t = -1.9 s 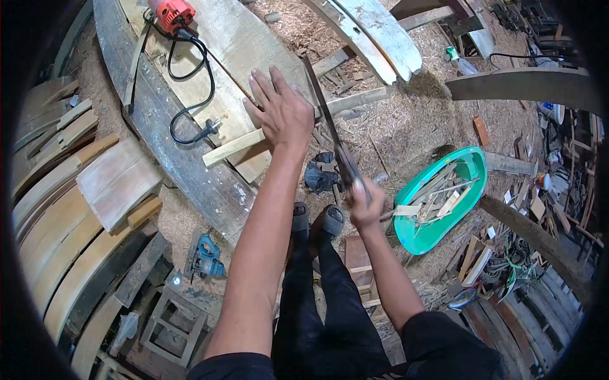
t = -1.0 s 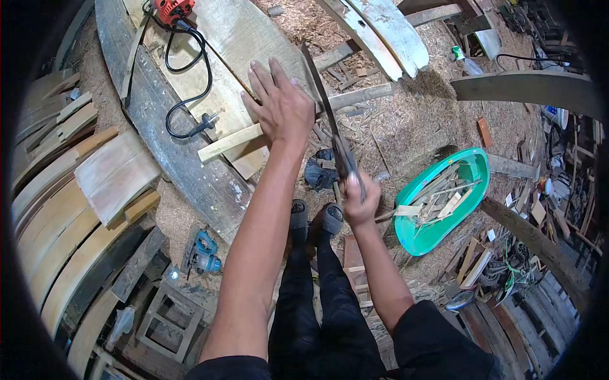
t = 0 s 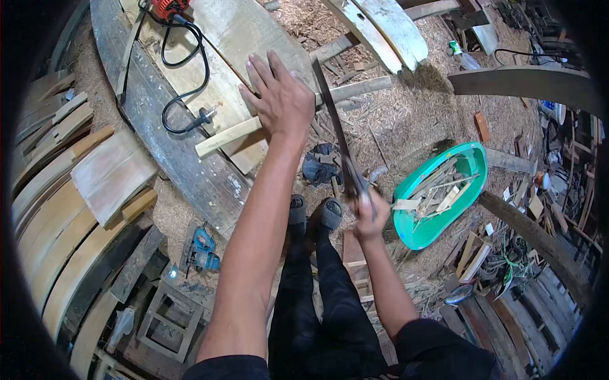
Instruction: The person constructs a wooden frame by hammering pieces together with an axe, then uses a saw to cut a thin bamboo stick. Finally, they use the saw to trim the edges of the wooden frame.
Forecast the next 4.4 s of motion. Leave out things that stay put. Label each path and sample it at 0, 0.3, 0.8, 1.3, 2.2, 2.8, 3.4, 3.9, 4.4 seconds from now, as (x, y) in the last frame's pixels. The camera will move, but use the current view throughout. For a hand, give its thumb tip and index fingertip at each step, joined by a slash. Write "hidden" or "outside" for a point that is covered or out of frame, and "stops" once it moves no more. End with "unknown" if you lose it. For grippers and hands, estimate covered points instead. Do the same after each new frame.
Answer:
hand saw with dark handle: (342, 142) (346, 158) (335, 114) (496, 116) hidden hidden hidden hidden hidden
thin pale bamboo stick: (293, 109) (292, 109) (291, 106) (271, 164) hidden hidden hidden hidden outside
left hand: (291, 74)/(267, 52) (290, 74)/(267, 51) (307, 81)/(296, 62) (285, 173)/(270, 141) unknown
right hand: (361, 198)/(356, 208) (363, 216)/(359, 225) (361, 167)/(351, 183) (433, 171)/(431, 192) unknown

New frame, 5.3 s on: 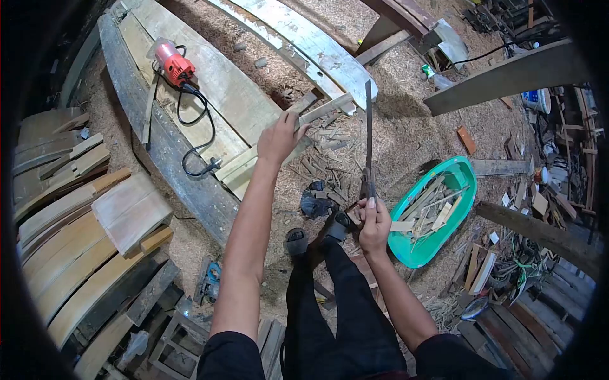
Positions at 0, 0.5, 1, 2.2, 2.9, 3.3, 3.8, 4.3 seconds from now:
hand saw with dark handle: (369, 154) (357, 153) (318, 150) (305, 136) (299, 144) (302, 151) (300, 155) (300, 163)
thin pale bamboo stick: (284, 133) (285, 132) (281, 131) (278, 133) (276, 138) (276, 137) (276, 139) (278, 146)
left hand: (308, 126)/(294, 120) (300, 127)/(295, 114) (269, 107)/(249, 99) (275, 109)/(259, 93) (270, 110)/(247, 100) (272, 109)/(249, 97) (272, 118)/(260, 103) (272, 117)/(254, 105)
right hand: (370, 201)/(360, 205) (362, 201)/(356, 207) (338, 183)/(338, 195) (315, 168)/(318, 185) (308, 176)/(310, 189) (309, 187)/(313, 201) (307, 192)/(308, 204) (304, 203)/(303, 216)

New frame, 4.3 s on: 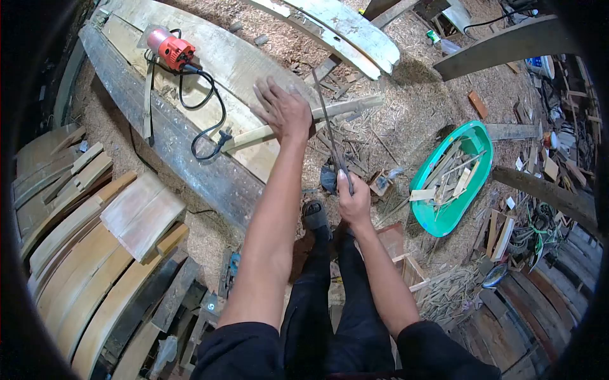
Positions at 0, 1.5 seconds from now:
hand saw with dark handle: (330, 133) (336, 160)
right hand: (340, 176)/(340, 191) (343, 197)/(343, 208)

